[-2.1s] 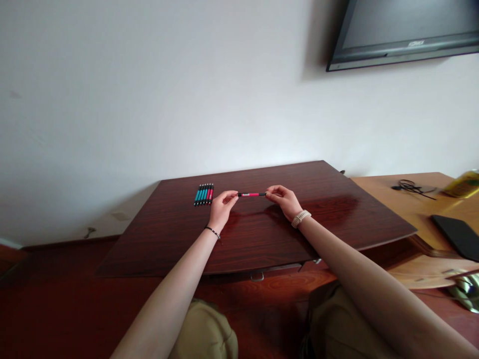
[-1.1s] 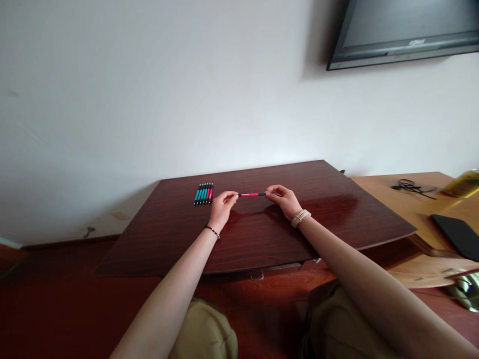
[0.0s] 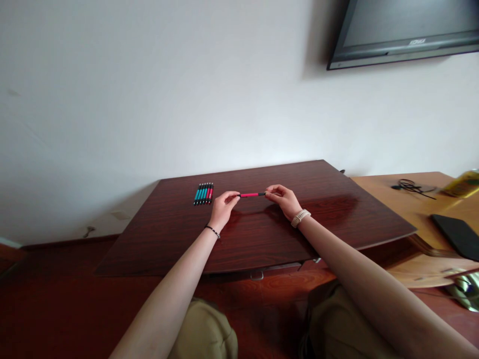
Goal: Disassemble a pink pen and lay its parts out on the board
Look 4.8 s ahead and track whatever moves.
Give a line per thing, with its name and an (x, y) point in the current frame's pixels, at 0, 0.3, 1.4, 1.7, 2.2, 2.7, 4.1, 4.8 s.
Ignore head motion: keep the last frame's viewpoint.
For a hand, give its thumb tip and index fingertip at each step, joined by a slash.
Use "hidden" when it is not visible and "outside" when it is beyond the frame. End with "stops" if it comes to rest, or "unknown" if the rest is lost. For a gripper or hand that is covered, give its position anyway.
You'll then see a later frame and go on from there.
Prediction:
right hand: (267, 195)/(269, 191) (267, 195)/(269, 191) (266, 195)/(269, 191) (267, 195)/(269, 192) (267, 195)/(269, 191) (266, 195)/(268, 192) (266, 197)/(268, 192) (266, 190)/(267, 202)

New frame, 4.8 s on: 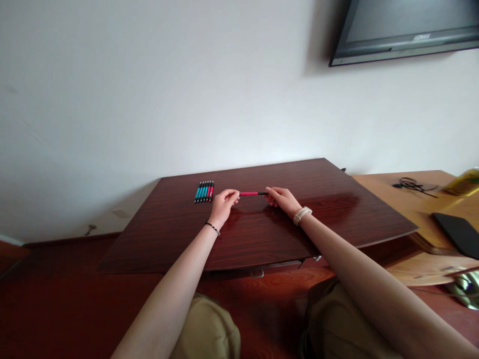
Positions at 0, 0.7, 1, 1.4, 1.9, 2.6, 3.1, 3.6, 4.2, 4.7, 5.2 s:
right hand: (266, 188)/(267, 200) (265, 193)/(266, 199) (266, 195)/(266, 198) (267, 188)/(264, 193) (267, 193)/(268, 198) (268, 195)/(269, 196) (264, 190)/(263, 195) (264, 195)/(264, 196) stops

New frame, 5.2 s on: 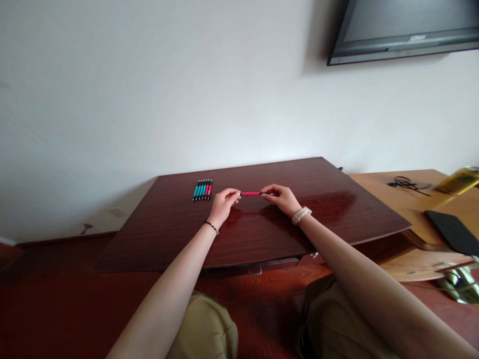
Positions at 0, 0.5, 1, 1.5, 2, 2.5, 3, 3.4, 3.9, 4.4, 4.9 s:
pink pen barrel: (251, 193) (250, 193) (251, 193) (236, 188) (237, 190) (237, 191) (240, 193) (242, 194) (245, 195) (246, 194) (241, 193)
black pen grip with ink refill: (265, 193) (263, 192) (265, 193) (285, 186) (289, 193) stops
left hand: (240, 194)/(240, 194) (239, 192)/(239, 193) (239, 193)/(239, 194) (226, 190)/(226, 191) (227, 190)/(227, 192) (227, 191)/(228, 192) (230, 192)/(230, 193) (232, 193)/(232, 194) (234, 194)/(234, 194) (236, 193)/(237, 192) (231, 191)/(231, 189)
right hand: (262, 196)/(262, 193) (262, 193)/(261, 195) (263, 195)/(263, 193) (285, 189)/(286, 186) (290, 194)/(290, 192) (289, 197)/(288, 193) (289, 196)/(288, 192) (282, 181)/(275, 183) (257, 193)/(248, 195) (257, 193)/(250, 193) (260, 193)/(253, 194)

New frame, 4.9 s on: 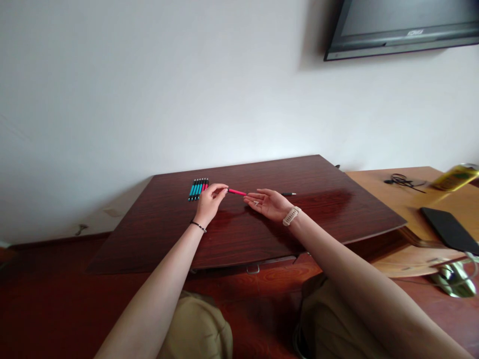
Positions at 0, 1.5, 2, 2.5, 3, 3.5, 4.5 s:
pink pen barrel: (237, 192) (240, 194) (236, 200) (235, 203) (235, 203) (235, 202) hidden
left hand: (227, 190)/(228, 188) (234, 202)/(232, 200) (236, 211)/(229, 208) (237, 214)/(229, 210) (237, 214)/(229, 211) (238, 206)/(233, 204) (251, 201)/(252, 196)
right hand: (257, 192)/(249, 193) (245, 188)/(245, 191) (242, 195)/(236, 195) (240, 198)/(235, 198) (239, 199)/(235, 196) (246, 184)/(240, 189) (258, 182)/(249, 186)

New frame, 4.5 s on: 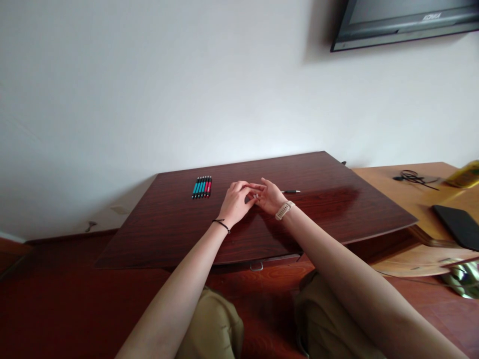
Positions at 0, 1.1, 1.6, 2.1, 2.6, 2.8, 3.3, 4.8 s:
left hand: (254, 199)/(255, 194) (249, 195)/(251, 192) (248, 199)/(249, 196) (245, 202)/(245, 201) (248, 202)/(247, 200) (250, 202)/(249, 200) (248, 202)/(249, 200) (245, 200)/(248, 199)
right hand: (261, 180)/(252, 184) (251, 189)/(253, 188) (249, 195)/(250, 190) (263, 196)/(261, 187) (265, 193)/(262, 184) (266, 194)/(260, 187) (262, 196)/(260, 191) (253, 202)/(250, 194)

